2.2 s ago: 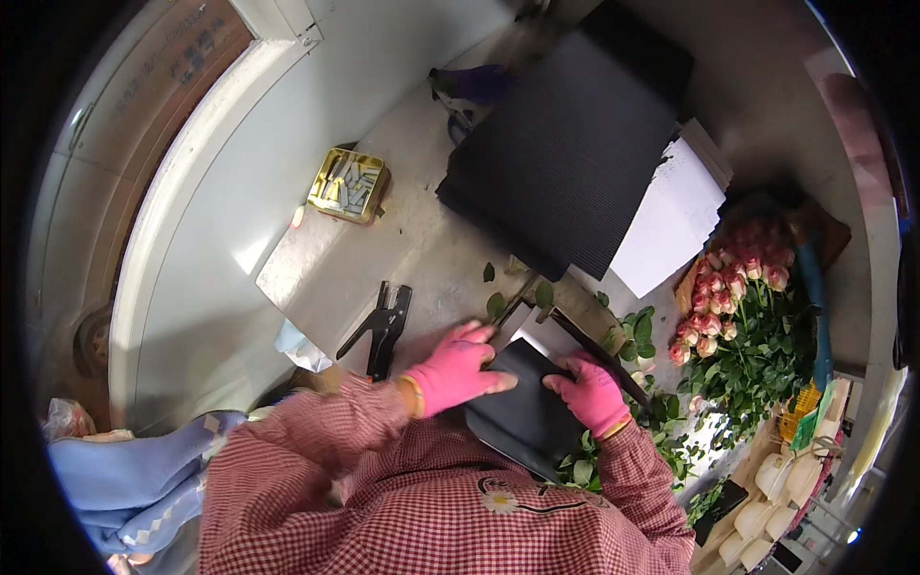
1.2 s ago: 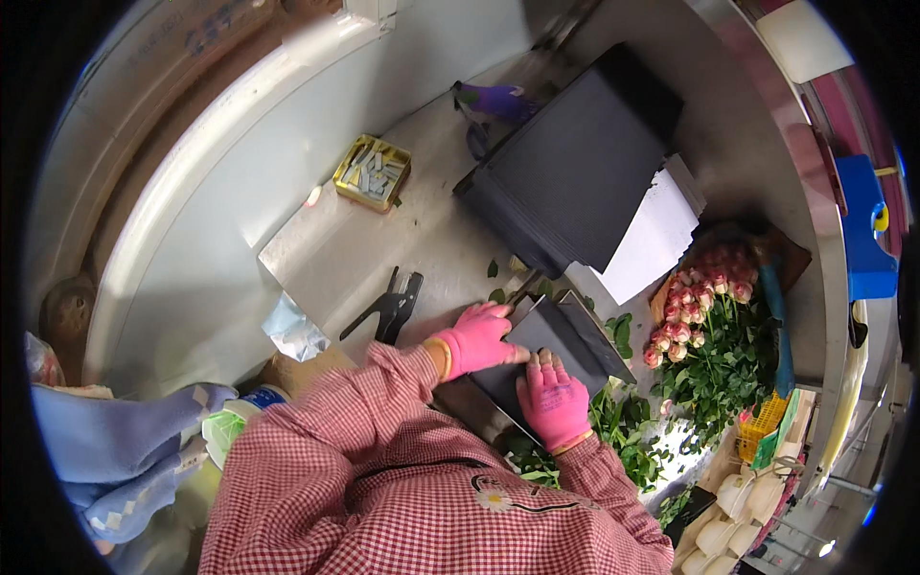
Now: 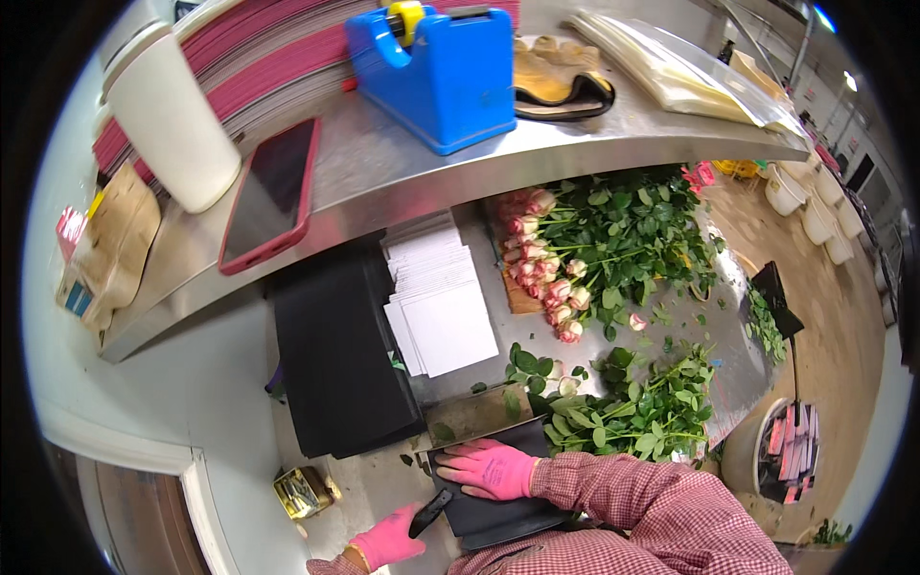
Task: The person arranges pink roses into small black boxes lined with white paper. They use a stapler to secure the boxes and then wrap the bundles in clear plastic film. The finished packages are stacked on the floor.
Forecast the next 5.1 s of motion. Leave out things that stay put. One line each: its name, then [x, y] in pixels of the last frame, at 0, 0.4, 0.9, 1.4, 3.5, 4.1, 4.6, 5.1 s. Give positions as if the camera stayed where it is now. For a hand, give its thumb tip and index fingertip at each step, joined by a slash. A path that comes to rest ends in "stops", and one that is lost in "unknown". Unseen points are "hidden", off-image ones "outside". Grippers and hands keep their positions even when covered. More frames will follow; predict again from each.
rose bouquet wrapped in black cardboard: [520, 482] [511, 480] [508, 468] [504, 470] [669, 421] [660, 425] [663, 435] [655, 418]
black plier stapler: [428, 513] [423, 504] [569, 454] [559, 475] [689, 344] [685, 357] [682, 375] [717, 357]
left hand: [423, 541]/[419, 507] [414, 528]/[412, 500] [522, 532]/[508, 476] [508, 533]/[514, 489] [662, 383]/[659, 382] [654, 374]/[641, 372] [656, 391]/[647, 394] [688, 444]/[690, 429]
right hand: [466, 488]/[442, 468] [465, 485]/[443, 463] [576, 489]/[557, 450] [587, 480]/[580, 462] [694, 349]/[679, 343] [695, 349]/[676, 347] [693, 375]/[674, 370] [729, 378]/[716, 368]

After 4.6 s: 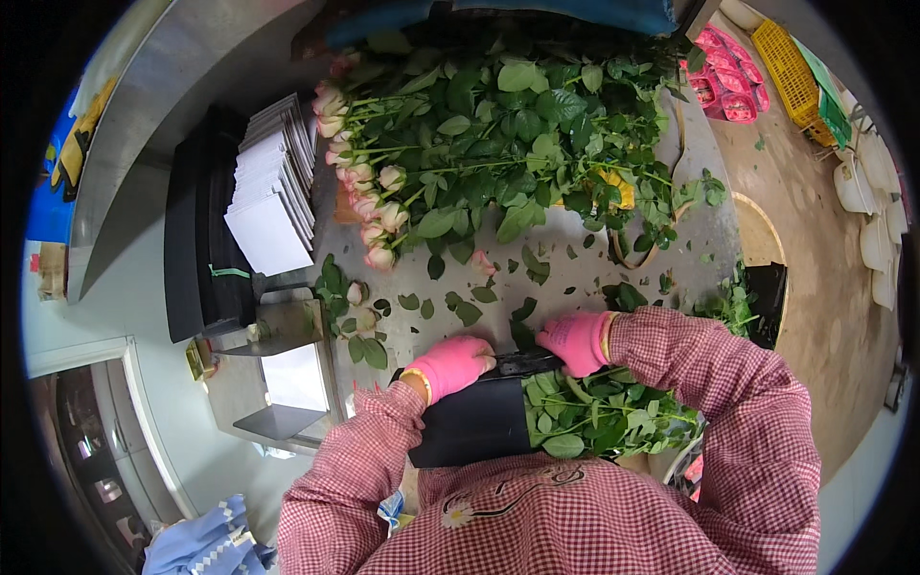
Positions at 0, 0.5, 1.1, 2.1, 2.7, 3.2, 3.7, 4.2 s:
rose bouquet wrapped in black cardboard: [492, 414] [479, 393] [484, 384] [473, 330] [491, 382] [491, 382] [491, 382] [582, 366]
black plier stapler: [529, 361] [548, 358] [536, 431] [556, 372] [573, 419] [208, 379] hidden hidden
left hand: [488, 362]/[487, 358] [496, 448]/[503, 435] [498, 449]/[495, 449] [483, 364]/[491, 363] [495, 466]/[500, 449] [214, 404]/[199, 386] [213, 317]/[192, 297] [617, 385]/[617, 344]
right hand: [564, 364]/[545, 341] [572, 414]/[572, 384] [525, 476]/[548, 455] [533, 429]/[539, 416] [561, 467]/[571, 445] [510, 481]/[498, 469] [655, 421]/[644, 413] [628, 358]/[606, 366]

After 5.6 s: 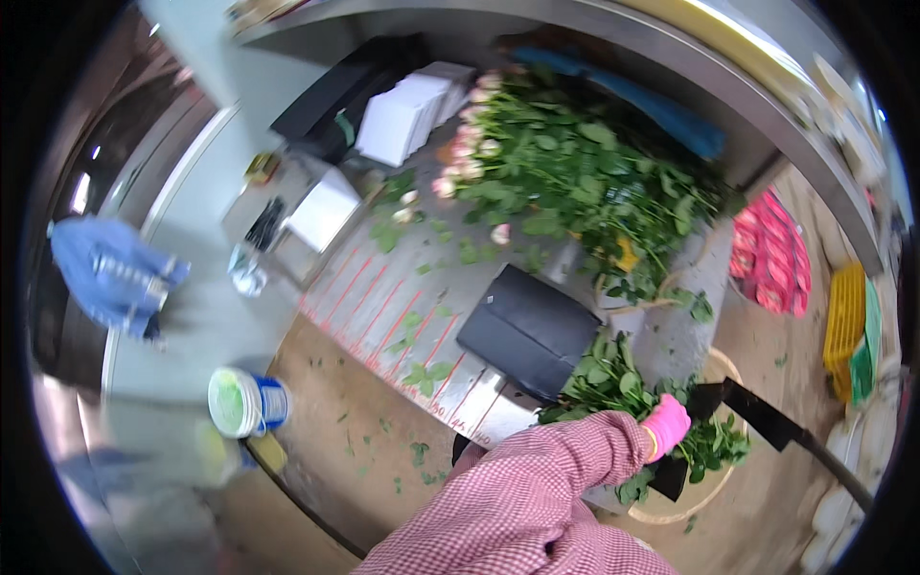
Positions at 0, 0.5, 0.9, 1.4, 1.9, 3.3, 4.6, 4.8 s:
rose bouquet wrapped in black cardboard: [546, 345] [559, 346] [539, 347] [547, 335] hidden [630, 378] [600, 383] [615, 345]
left hand: [668, 430]/[668, 426] [676, 434]/[679, 426] [658, 429]/[665, 422] [663, 428]/[672, 413] [671, 426]/[687, 403] [667, 412]/[705, 377] [662, 426]/[679, 403] [679, 396]/[692, 381]

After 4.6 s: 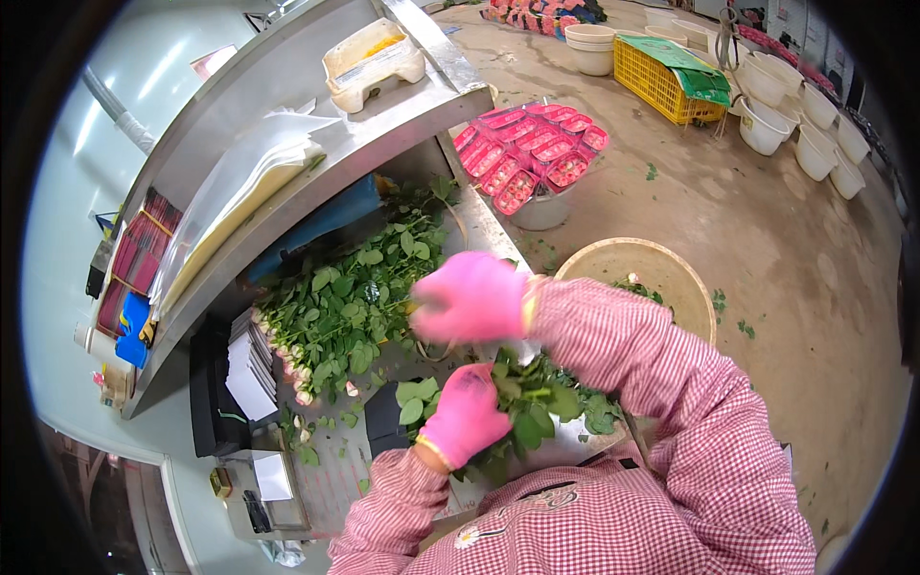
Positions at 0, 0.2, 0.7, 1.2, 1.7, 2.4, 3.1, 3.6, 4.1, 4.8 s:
rose bouquet wrapped in black cardboard: [438, 417] [411, 394] [403, 444] [412, 438] [417, 404] [420, 371] [350, 371] [290, 311] [292, 313] [710, 537]
yellow rubber band: hidden hidden [492, 451] [497, 422] hidden hidden hidden hidden hidden hidden
clear plastic sleeve: [237, 194] [237, 194] [237, 194] [237, 194] [237, 194] [236, 182] [238, 172] [147, 147] [126, 180] [733, 517]
left hand: [502, 396]/[494, 371] [478, 372]/[475, 355] [495, 477]/[498, 446] [505, 461]/[502, 435] [283, 275]/[266, 249] [203, 229]/[197, 230] [179, 182]/[178, 183] [145, 206]/[140, 203] [175, 351]/[147, 348] [589, 562]/[627, 505]
right hand: [436, 349]/[452, 328] [515, 409]/[522, 397] [527, 465]/[538, 448] [541, 425]/[508, 413] [510, 318]/[494, 321] [474, 331]/[506, 311] [258, 267]/[282, 231] [199, 197]/[215, 163] [229, 127]/[246, 79] [829, 469]/[830, 447]

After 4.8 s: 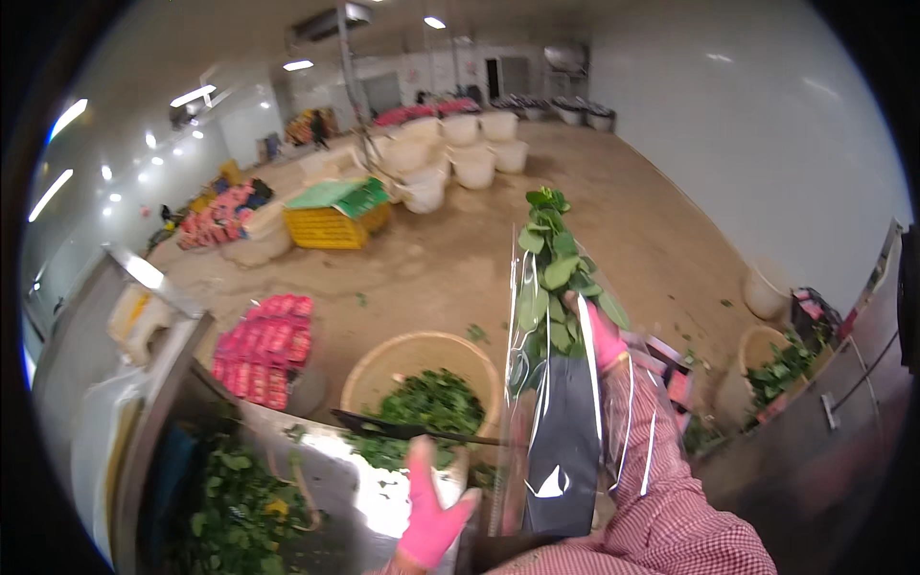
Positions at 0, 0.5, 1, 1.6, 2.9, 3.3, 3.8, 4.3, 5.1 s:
rose bouquet wrapped in black cardboard: [563, 410] [624, 347] [585, 300] [531, 309] [579, 354] [579, 354] [579, 354] [579, 354] hidden
clear plastic sleeve: [563, 388] [623, 350] [582, 301] [542, 317] [578, 354] [578, 354] [578, 354] [578, 354] hidden
left hand: [492, 499]/[450, 449] [630, 384]/[621, 359] [581, 319]/[562, 305] [502, 302]/[492, 300] [540, 398]/[529, 398] [576, 418]/[568, 413] [581, 436]/[566, 454] [579, 568]/[567, 568] outside
right hand: [565, 293]/[557, 289] [628, 304]/[622, 311] [591, 284]/[587, 288] [577, 380]/[584, 378] [607, 369]/[615, 344] [608, 401]/[611, 379] [629, 421]/[627, 403] [552, 466]/[535, 458] unknown

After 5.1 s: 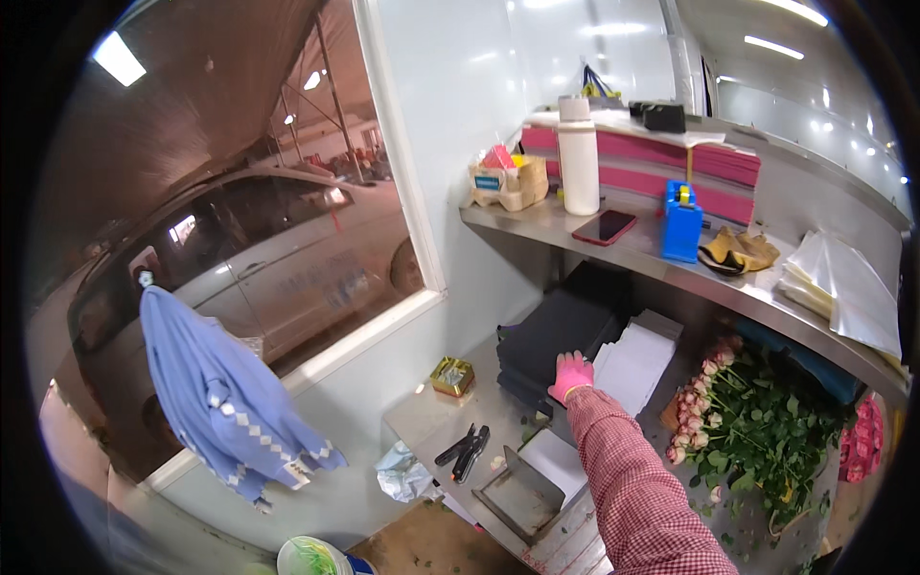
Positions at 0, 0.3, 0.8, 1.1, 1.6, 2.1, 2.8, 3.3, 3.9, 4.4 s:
black cardboard sheet: [558, 333] [566, 361] [581, 400] [556, 468] [539, 500] [537, 499] [517, 517] [508, 509] [525, 510] [518, 511]
white paper sheet: [627, 381] [627, 381] [627, 381] [627, 381] [627, 381] [629, 376] [539, 474] [532, 477] [546, 454] [541, 470]
single pink rose: hidden hidden hidden hidden hidden [719, 417] [719, 417] [718, 425] [516, 492] [507, 493]
left hand: outside [436, 469]/[440, 447] [529, 490]/[530, 482] [528, 491]/[534, 490] [504, 504]/[535, 487] [504, 501]/[534, 486] [503, 502]/[532, 484] [499, 499]/[522, 487] [511, 491]/[539, 476] [506, 497]/[512, 496]
right hand: [551, 386]/[559, 361] [593, 443]/[589, 430] [565, 490]/[571, 474] [541, 503]/[538, 504] [629, 496]/[627, 499] [640, 404]/[655, 418] [544, 512]/[551, 532] [726, 437]/[732, 422] [525, 503]/[531, 500] [676, 473]/[679, 477]

